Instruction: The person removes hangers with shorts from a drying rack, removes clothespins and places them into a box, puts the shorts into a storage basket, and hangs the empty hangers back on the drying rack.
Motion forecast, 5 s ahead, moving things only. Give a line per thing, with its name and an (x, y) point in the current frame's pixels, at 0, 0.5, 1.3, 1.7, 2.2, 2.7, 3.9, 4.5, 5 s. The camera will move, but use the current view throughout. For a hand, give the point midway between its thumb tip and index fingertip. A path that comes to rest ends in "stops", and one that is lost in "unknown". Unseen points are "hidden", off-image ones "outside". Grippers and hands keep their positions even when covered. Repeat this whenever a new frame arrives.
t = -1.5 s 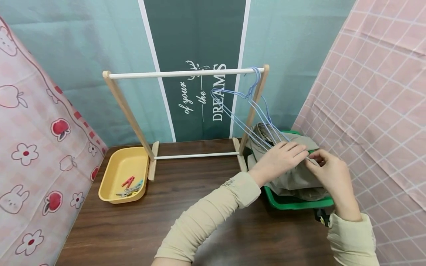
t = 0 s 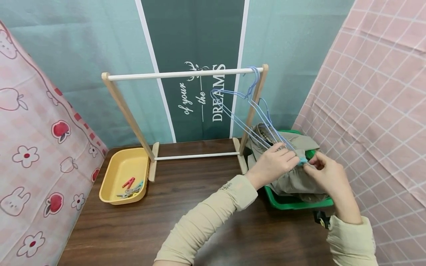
light blue clothespin: (303, 160) (278, 135) (183, 117) (155, 139) hidden hidden hidden (139, 186) (139, 186)
khaki shorts: (294, 179) (299, 176) (297, 176) (297, 177) (296, 176) (295, 177) (295, 176) (299, 177) (304, 176)
blue wire hanger: (274, 137) (284, 141) (284, 142) (285, 142) (285, 141) (284, 142) (284, 143) (292, 142) (302, 144)
left hand: (300, 156) (277, 134) (186, 118) (157, 139) (132, 165) (130, 183) (136, 181) (159, 154) (179, 147)
right hand: (318, 167) (326, 164) (323, 166) (323, 166) (324, 165) (321, 165) (320, 165) (332, 165) (353, 161)

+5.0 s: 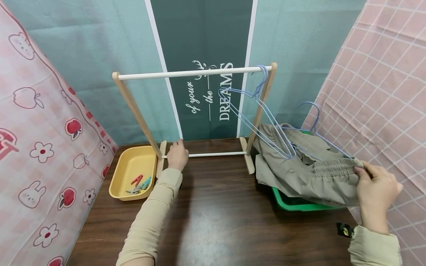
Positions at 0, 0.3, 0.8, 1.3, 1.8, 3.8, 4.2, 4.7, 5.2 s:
khaki shorts: (313, 177) (317, 179) (311, 184) (307, 183) (305, 183) (301, 181) (301, 180) (301, 180) (298, 181)
blue wire hanger: (311, 144) (324, 143) (303, 155) (297, 156) (296, 156) (295, 160) (298, 161) (299, 159) (299, 157)
left hand: (186, 145) (196, 146) (216, 145) (249, 157) (250, 160) (246, 160) stops
right hand: (366, 163) (377, 163) (358, 167) (354, 164) (352, 162) (359, 165) (354, 170) unknown

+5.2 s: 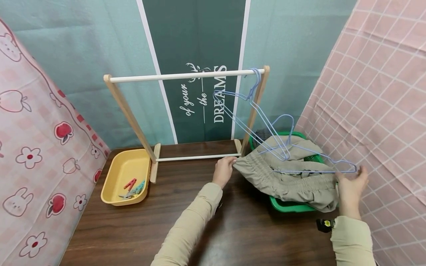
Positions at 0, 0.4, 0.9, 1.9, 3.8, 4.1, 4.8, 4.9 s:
blue wire hanger: (293, 158) (305, 163) (316, 166) (325, 170) hidden (354, 162) (373, 138) (362, 134)
left hand: (242, 160) (247, 156) (248, 152) (251, 156) (134, 121) stops
right hand: (357, 166) (337, 164) (343, 171) (353, 182) unknown

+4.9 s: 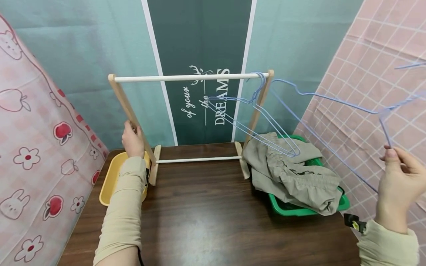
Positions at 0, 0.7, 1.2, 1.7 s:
blue wire hanger: (367, 140) (264, 122) (252, 119) (250, 118)
right hand: (395, 146) (298, 123) (277, 122) (271, 124)

